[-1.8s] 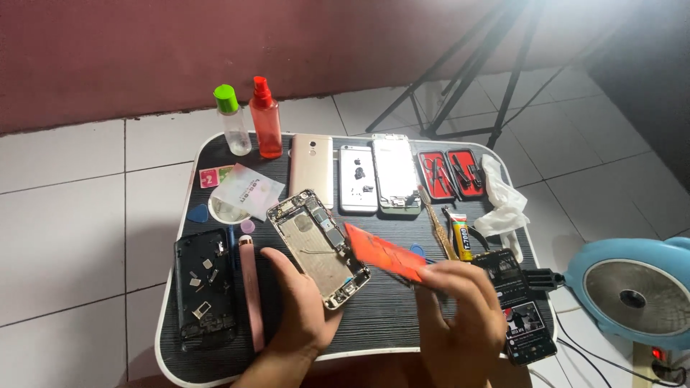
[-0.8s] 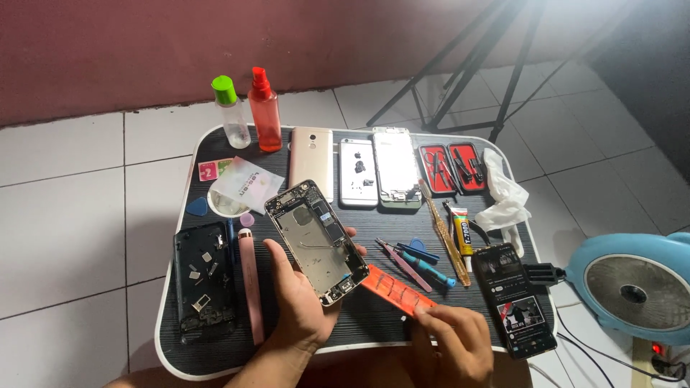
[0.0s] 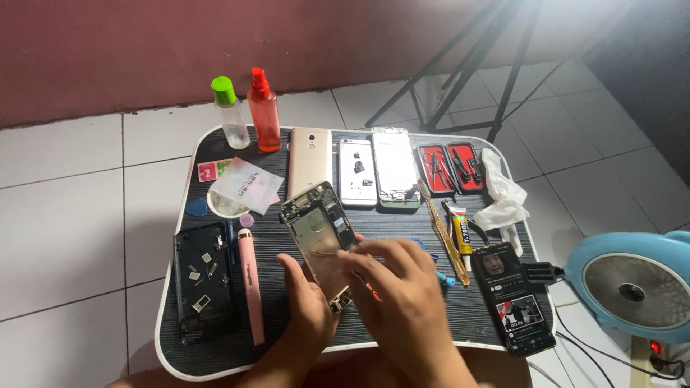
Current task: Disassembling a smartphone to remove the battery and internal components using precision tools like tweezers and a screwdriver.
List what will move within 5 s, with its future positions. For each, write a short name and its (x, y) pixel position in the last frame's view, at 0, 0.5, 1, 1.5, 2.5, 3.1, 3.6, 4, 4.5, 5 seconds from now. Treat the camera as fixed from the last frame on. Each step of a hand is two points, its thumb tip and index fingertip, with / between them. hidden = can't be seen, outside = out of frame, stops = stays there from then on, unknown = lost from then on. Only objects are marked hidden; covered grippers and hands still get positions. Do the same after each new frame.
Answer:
open gold phone chassis: (321, 242) (324, 239) (324, 236) (327, 243) (326, 247) (329, 243) (327, 243) (327, 243) (327, 245) (278, 247)
pink tweezers: (409, 271) (409, 271) (409, 271) (409, 271) (409, 271) (398, 244) (397, 242) (398, 243) (422, 235) (397, 263)
phone logic board: (340, 223) (342, 219) (343, 219) (342, 222) (340, 227) (344, 224) (341, 224) (341, 224) (341, 224) (291, 223)
left hand: (276, 261)/(337, 231) (280, 260)/(342, 237) (277, 255)/(349, 232) (273, 253)/(346, 226) (273, 250)/(340, 224) (277, 246)/(345, 222) (276, 245)/(342, 222) (278, 245)/(340, 218) (277, 246)/(338, 219) (222, 255)/(265, 204)
right hand: (348, 276)/(341, 259) (324, 274)/(330, 271) (329, 283)/(330, 271) (363, 276)/(363, 254) (408, 265)/(404, 247) (398, 259)/(404, 258) (405, 252)/(410, 247) (409, 247)/(413, 245) (423, 244)/(423, 234) (413, 269)/(413, 261)

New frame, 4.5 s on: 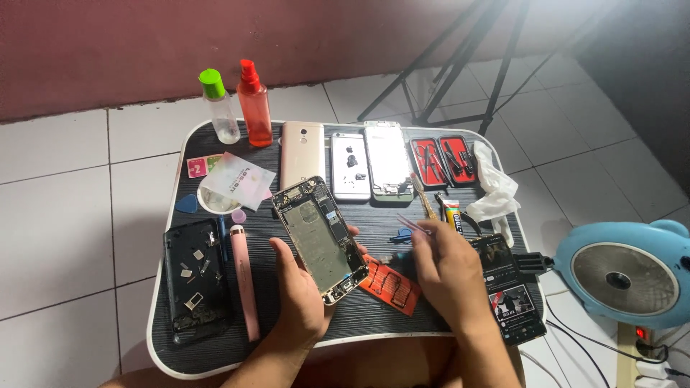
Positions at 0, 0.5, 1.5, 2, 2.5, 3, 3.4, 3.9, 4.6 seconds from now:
open gold phone chassis: (320, 240) (270, 242) (310, 250) (310, 248) (311, 242) (316, 237) (327, 242) (317, 233) (278, 256)
pink tweezers: (417, 227) (398, 253) (352, 273) (352, 262) (354, 261) (356, 270) (348, 224) (348, 224) (324, 161)
phone logic board: (334, 219) (284, 218) (322, 227) (322, 224) (326, 218) (327, 216) (337, 224) (334, 220) (312, 169)
left hand: (269, 241)/(331, 213) (213, 251)/(256, 198) (275, 256)/(328, 226) (287, 256)/(341, 230) (320, 244)/(340, 226) (329, 244)/(341, 230) (337, 254)/(345, 247) (334, 254)/(346, 237) (284, 262)/(301, 232)
right hand: (417, 239)/(417, 228) (407, 264)/(408, 255) (367, 292)/(369, 287) (364, 287)/(367, 284) (365, 285)/(368, 281) (366, 293)/(372, 288) (370, 245)/(347, 226) (330, 236)/(336, 225) (316, 179)/(332, 188)

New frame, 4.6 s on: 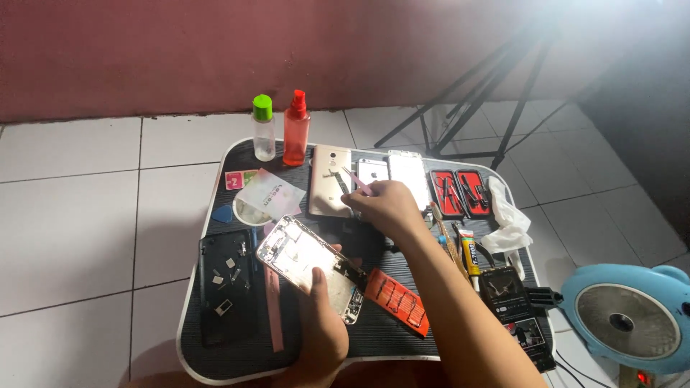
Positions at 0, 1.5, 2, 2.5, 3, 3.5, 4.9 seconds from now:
open gold phone chassis: (310, 268) (319, 263) (320, 263) (302, 255) (189, 232) (183, 227) (279, 235)
orange phone battery: (398, 302) (398, 302) (398, 302) (398, 300) (375, 299) (373, 296) (336, 187)
pink tweezers: (359, 182) (411, 175) (431, 280) (428, 306) (393, 296) (407, 304) (368, 199)
phone logic board: (343, 189) (395, 194) (404, 183) stops
left hand: (318, 274)/(331, 247) (269, 280)/(313, 229) (281, 272)/(325, 233) (275, 280)/(298, 228) (168, 280)/(169, 196) (160, 273)/(168, 195) (250, 259)/(281, 218)
right hand: (347, 198)/(359, 207) (401, 191)/(416, 198) (438, 301)/(427, 294) (414, 336)/(426, 300) (390, 319)/(403, 294) (392, 337)/(409, 305) (348, 219)/(374, 199)

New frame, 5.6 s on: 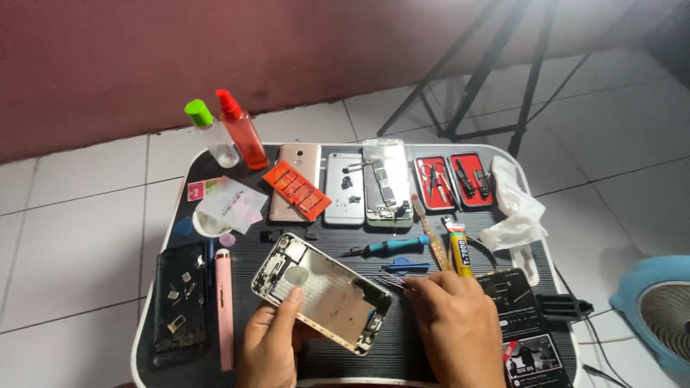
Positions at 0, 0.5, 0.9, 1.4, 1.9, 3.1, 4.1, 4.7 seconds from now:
open gold phone chassis: (321, 293) (329, 307) (362, 346) (341, 322) (336, 322) (343, 327) stops
blue precision screwdriver: (389, 246) (389, 246) (389, 246) (383, 245) (406, 247) (411, 245) (389, 255) (381, 251)
left hand: (295, 298)/(309, 295) (290, 323)/(280, 290) (349, 346)/(356, 311) (312, 287)/(347, 253) (306, 286)/(343, 254) (316, 283)/(354, 268) (318, 281)/(361, 267) (319, 278)/(356, 263)
right hand: (413, 297)/(411, 285) (393, 305)/(391, 270) (397, 313)/(382, 300) (392, 259)/(389, 241) (417, 264)/(422, 244) (406, 259)/(465, 227) (379, 269)/(431, 245) (380, 265)/(414, 245)

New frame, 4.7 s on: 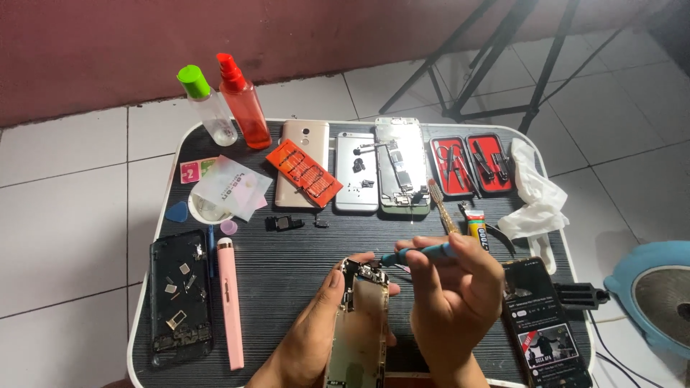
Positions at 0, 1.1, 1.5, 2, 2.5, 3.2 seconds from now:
open gold phone chassis: (359, 327) (359, 327) (359, 327) (361, 326) (345, 320) (360, 299)
blue precision screwdriver: (423, 253) (425, 245) (425, 244) (432, 241) (450, 241) (464, 237)
left hand: (331, 273)/(371, 255) (332, 273)/(368, 248) (334, 272)/(368, 249) (334, 271)/(367, 246) (334, 277)/(337, 283) (372, 268)/(350, 243)
right hand: (408, 262)/(453, 242) (447, 256)/(472, 218) (437, 255)/(474, 215) (437, 249)/(484, 214) (457, 245)/(507, 223) (471, 243)/(520, 225)

